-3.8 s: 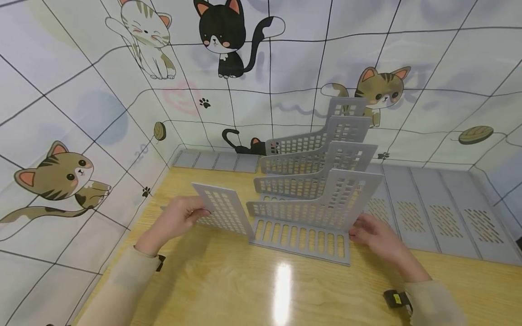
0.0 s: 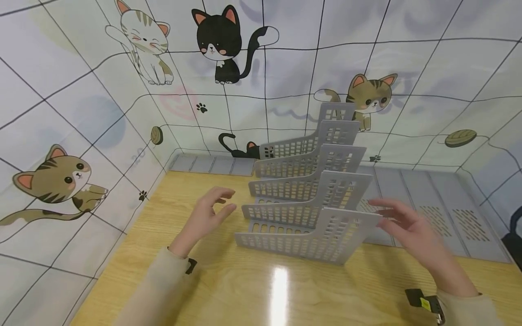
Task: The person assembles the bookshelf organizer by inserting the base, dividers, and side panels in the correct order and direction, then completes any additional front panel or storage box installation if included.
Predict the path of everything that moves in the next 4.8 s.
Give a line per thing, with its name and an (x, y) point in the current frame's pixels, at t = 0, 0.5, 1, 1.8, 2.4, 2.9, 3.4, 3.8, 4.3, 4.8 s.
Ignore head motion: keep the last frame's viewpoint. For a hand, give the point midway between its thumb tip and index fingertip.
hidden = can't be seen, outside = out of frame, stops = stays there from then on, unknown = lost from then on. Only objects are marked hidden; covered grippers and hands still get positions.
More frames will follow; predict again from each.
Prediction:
gray slotted back panel: (290, 228) (290, 228) (283, 226) (239, 201) (250, 195) stops
gray L-shaped lattice divider: (314, 162) (314, 162) (314, 162) (302, 160) (306, 167) (305, 163) stops
gray L-shaped lattice divider: (314, 185) (314, 185) (314, 185) (293, 184) (303, 189) stops
gray L-shaped lattice divider: (321, 204) (321, 204) (323, 206) (286, 210) (294, 211) stops
gray L-shaped lattice divider: (326, 240) (326, 240) (328, 240) (271, 247) (282, 244) stops
large gray vented base panel: (416, 206) (416, 206) (416, 206) (416, 206) (416, 206) (416, 206) (416, 206) (416, 208) (422, 200) (430, 188)
left hand: (240, 201) (251, 208) (249, 210) (244, 169) (279, 171) (271, 167) (266, 170) (267, 170) (263, 169) (262, 169)
right hand: (377, 211) (365, 199) (368, 199) (359, 234) (353, 241) (394, 223) (470, 230) (485, 236) unknown

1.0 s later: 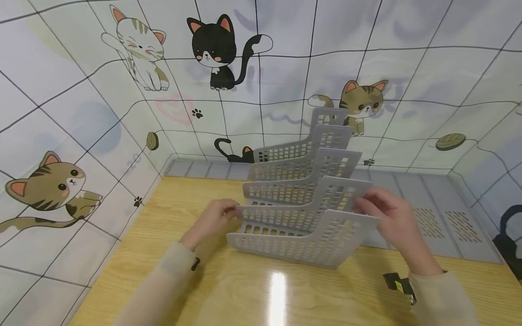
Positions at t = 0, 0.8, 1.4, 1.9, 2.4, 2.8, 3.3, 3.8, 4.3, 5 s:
gray slotted back panel: (279, 230) (234, 205) (245, 199) stops
gray L-shaped lattice divider: (308, 166) (297, 164) (301, 171) (299, 167) stops
gray L-shaped lattice divider: (309, 188) (288, 187) (297, 193) stops
gray L-shaped lattice divider: (317, 209) (280, 214) (289, 215) stops
gray L-shaped lattice divider: (323, 243) (266, 251) (278, 247) stops
large gray vented base panel: (416, 210) (416, 210) (416, 210) (416, 210) (416, 210) (408, 210) (413, 202) (419, 190) (430, 170) (428, 187)
left hand: (244, 214) (240, 174) (274, 175) (265, 171) (261, 174) (262, 174) (258, 173) (257, 173) (255, 169) (253, 170)
right hand: (361, 202) (354, 237) (348, 244) (388, 225) (462, 231) (476, 237) unknown

